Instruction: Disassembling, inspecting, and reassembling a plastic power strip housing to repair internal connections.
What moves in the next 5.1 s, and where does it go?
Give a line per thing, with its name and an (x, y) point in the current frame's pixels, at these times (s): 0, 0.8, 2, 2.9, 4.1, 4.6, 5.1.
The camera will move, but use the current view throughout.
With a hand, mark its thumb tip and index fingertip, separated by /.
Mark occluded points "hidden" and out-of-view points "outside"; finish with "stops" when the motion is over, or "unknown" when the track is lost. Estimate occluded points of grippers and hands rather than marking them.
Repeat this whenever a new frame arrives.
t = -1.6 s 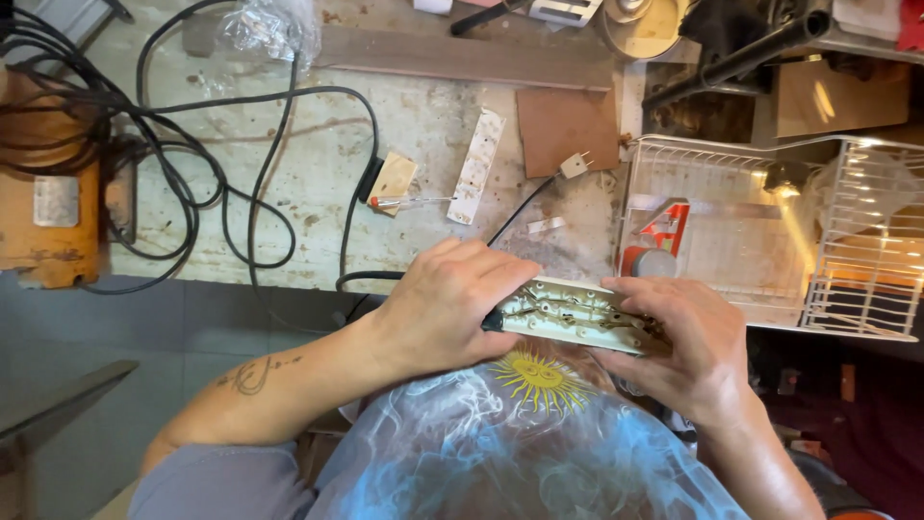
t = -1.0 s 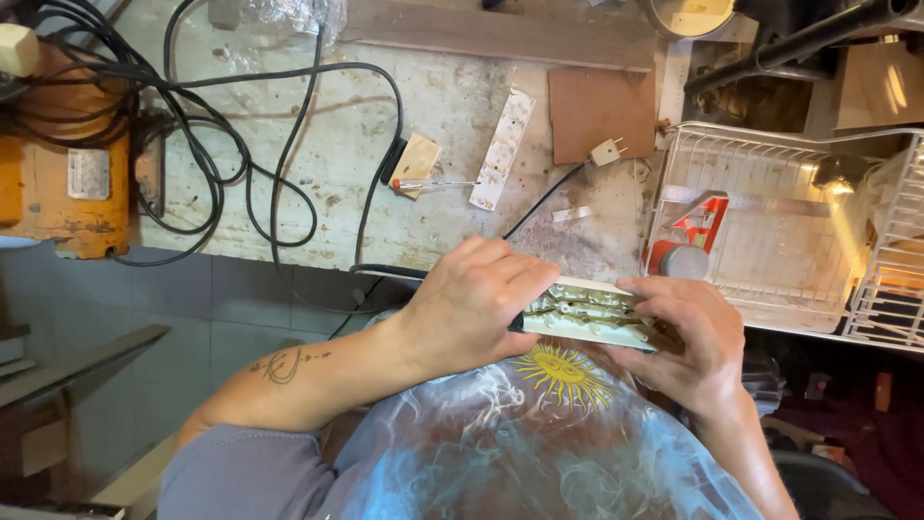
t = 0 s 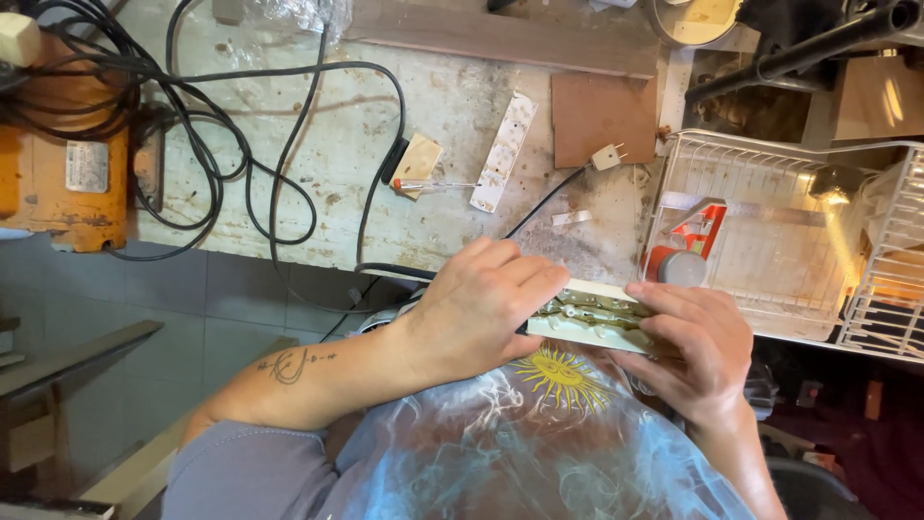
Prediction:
open power strip housing with wiring: (601, 318) (608, 281) (556, 236) (549, 240) stops
left hand: (537, 336)/(562, 282) (544, 300)/(560, 247) (521, 236)/(518, 226) (523, 251)/(515, 250) (519, 255)/(511, 254) (509, 259)/(505, 260) (508, 268)/(508, 254)
right hand: (606, 351)/(643, 327) (605, 303)/(672, 248) (549, 262)/(568, 220) (542, 258)/(561, 219) stops

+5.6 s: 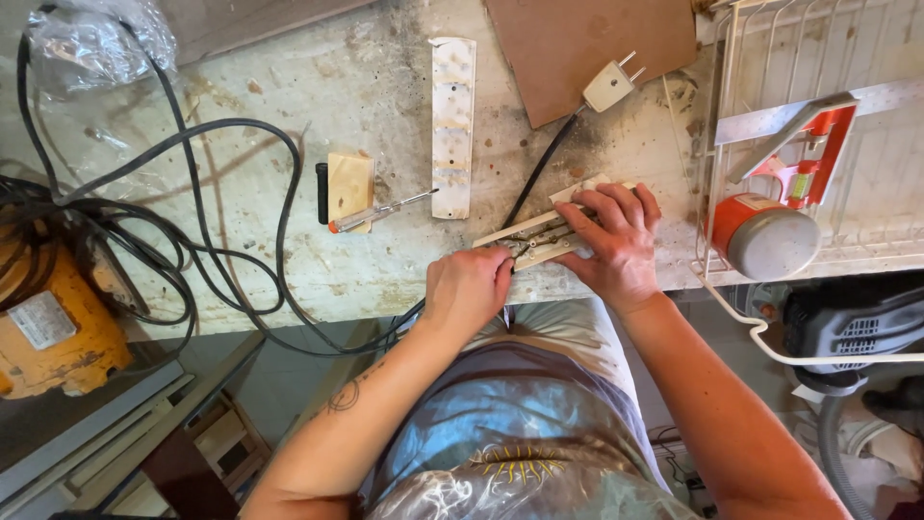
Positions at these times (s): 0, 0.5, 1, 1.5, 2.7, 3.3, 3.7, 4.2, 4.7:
small clear screwdriver with orange cap: (383, 209) (383, 209) (389, 206) (469, 277) (512, 273) (510, 274) (511, 275) (512, 272) (503, 279)
left hand: (509, 268)/(507, 266) (512, 257)/(509, 258) (386, 223)/(381, 200) (466, 294)/(472, 271) (504, 301)/(495, 285) (509, 307)/(492, 290) (509, 303)/(493, 299) (495, 312)/(503, 277) (501, 314)/(489, 293)
right hand: (548, 258)/(558, 209) (550, 263)/(555, 203) (551, 259)/(558, 210) (529, 269)/(542, 216) stops

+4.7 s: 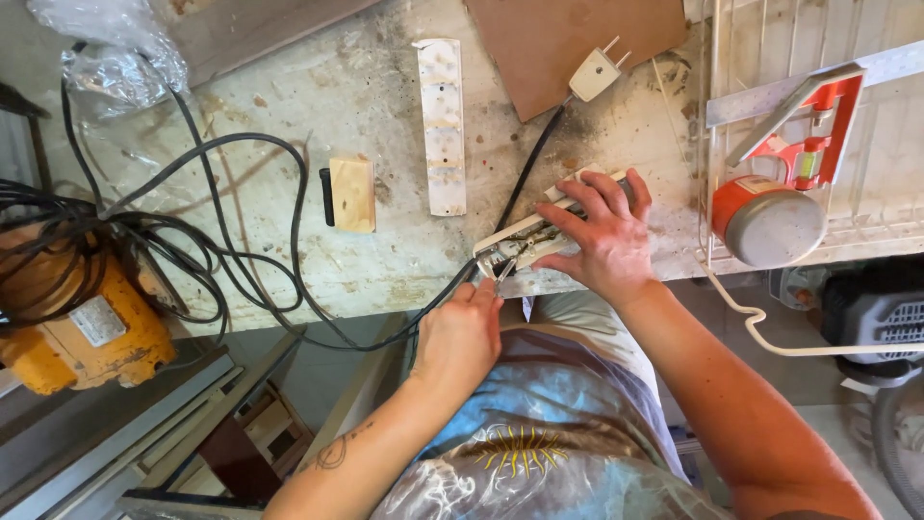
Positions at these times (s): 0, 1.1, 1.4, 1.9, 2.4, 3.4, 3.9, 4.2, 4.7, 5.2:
small clear screwdriver with orange cap: (502, 272) (514, 263) (512, 263) (512, 274) (512, 281) (508, 276) (503, 283) (505, 280) (480, 266) (504, 257)
left hand: (501, 306)/(490, 286) (510, 295)/(502, 287) (502, 302)/(501, 284) (516, 299)/(502, 300) (514, 292)/(511, 297) (510, 302)/(497, 301) (506, 305)/(493, 302) (508, 304)/(495, 303) (493, 292)/(489, 275) (500, 275)/(494, 274)
right hand: (534, 262)/(538, 208) (534, 262)/(538, 209) (534, 261)/(540, 210) (533, 263)/(540, 212) (536, 263)/(542, 211) (558, 237)/(542, 209) stops

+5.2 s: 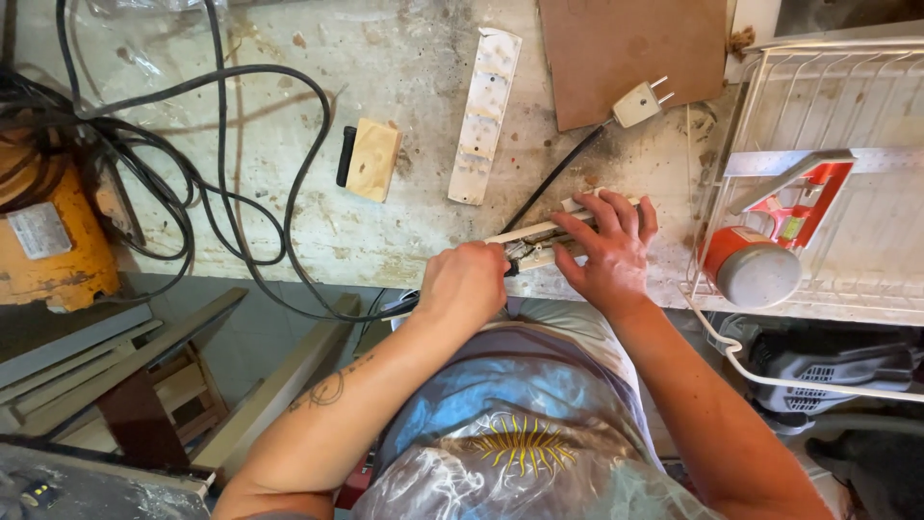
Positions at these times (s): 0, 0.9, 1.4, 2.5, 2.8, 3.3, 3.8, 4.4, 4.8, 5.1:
open power strip housing with wiring: (557, 238) (558, 239) (558, 239) (579, 248) (579, 244) (571, 239) stops
small clear screwdriver with orange cap: (510, 253) (506, 252) (458, 231) (408, 199) stops
left hand: (501, 269)/(494, 268) (500, 260)/(488, 267) (456, 247)/(450, 239) (550, 296)/(547, 245) (548, 289)/(551, 242) (527, 275)/(540, 227) (529, 272)/(539, 228) (530, 271)/(541, 227) (534, 274)/(580, 241) (540, 271)/(578, 241)
right hand: (557, 245)/(554, 218) (556, 244)/(556, 218) (559, 244)/(559, 214) (589, 247)/(615, 220) (587, 247)/(619, 213) (594, 246)/(618, 209) (602, 240)/(622, 224) (602, 248)/(603, 224) stops

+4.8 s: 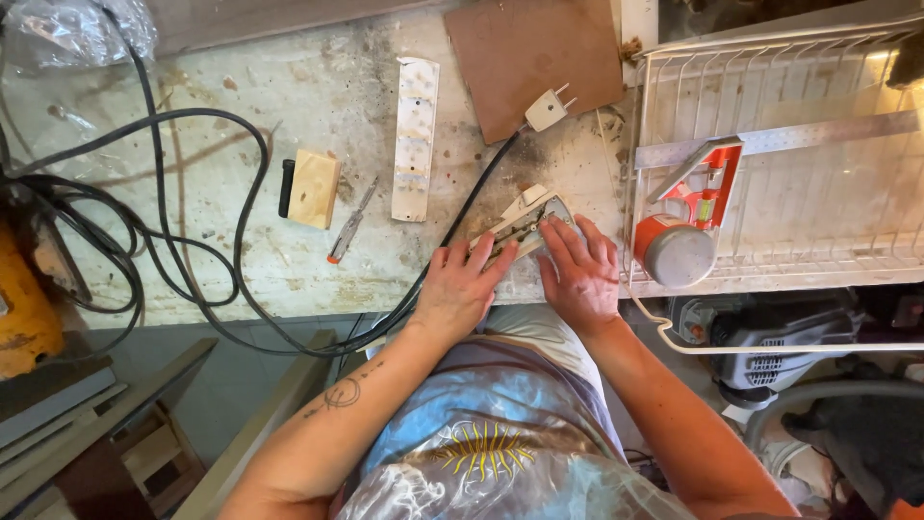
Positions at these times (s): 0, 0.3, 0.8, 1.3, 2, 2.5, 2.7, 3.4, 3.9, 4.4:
open power strip housing with wiring: (515, 238) (514, 237) (516, 234) (511, 237) (499, 251) (495, 249) (499, 250) (506, 252) (506, 253) (512, 313)
white power strip cover: (414, 140) (414, 140) (414, 140) (414, 140) (414, 140) (414, 140) (414, 140) (415, 141) (436, 160) (474, 247)
left hand: (484, 282)/(518, 244) (489, 277)/(518, 245) (487, 281)/(508, 238) (485, 278)/(504, 237) (441, 272)/(441, 262) (477, 201)/(480, 194) (481, 136)/(484, 119) (433, 171)/(395, 129) (423, 163)/(416, 153) (455, 251)/(456, 239)
right hand: (544, 254)/(541, 224) (545, 250)/(539, 224) (547, 240)/(535, 221) (540, 250)/(537, 218) (507, 265)/(542, 213) (506, 269)/(550, 209) (507, 268)/(558, 207) (510, 268)/(552, 213) (508, 266)/(551, 210) (553, 238)/(553, 203)

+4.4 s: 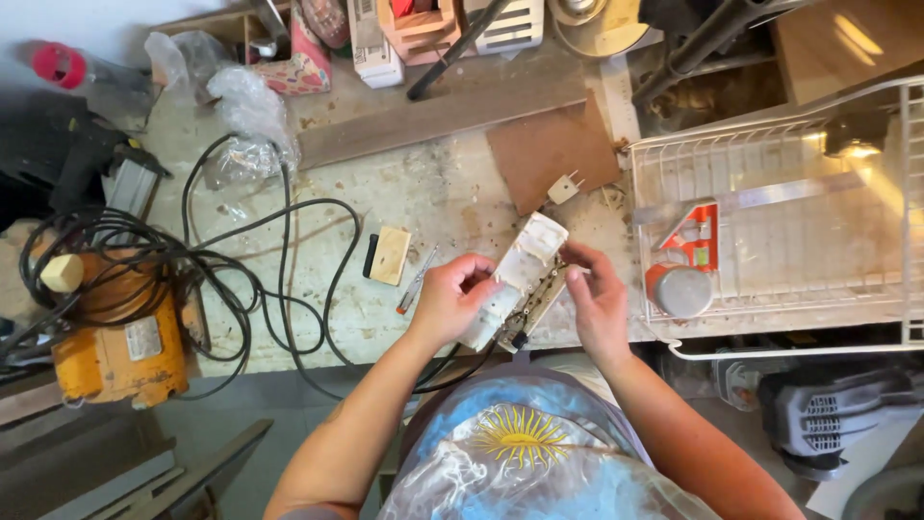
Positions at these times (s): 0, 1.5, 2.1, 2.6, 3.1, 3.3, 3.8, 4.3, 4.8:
open power strip housing with wiring: (539, 306) (560, 360) (560, 360) (550, 303) (557, 295) (561, 294) (574, 297) (571, 301) (566, 303)
white power strip cover: (511, 282) (527, 331) (513, 293) (519, 291) (518, 273) (518, 273) (523, 271) (527, 274) (537, 277)
left hand: (497, 283)/(497, 274) (507, 342)/(512, 337) (522, 304)/(518, 280) (537, 291)/(525, 272) (534, 277)/(524, 256) (535, 281)/(517, 255) (537, 282)/(519, 252) (538, 292)/(520, 252) (555, 308)/(527, 252)
right hand: (571, 268)/(569, 244) (574, 291)/(583, 272) (593, 278)/(606, 245) (547, 291)/(558, 296) (546, 276)/(563, 273) (544, 275)/(566, 271) (544, 276)/(564, 268) (542, 278)/(559, 264) (545, 281)/(555, 261)

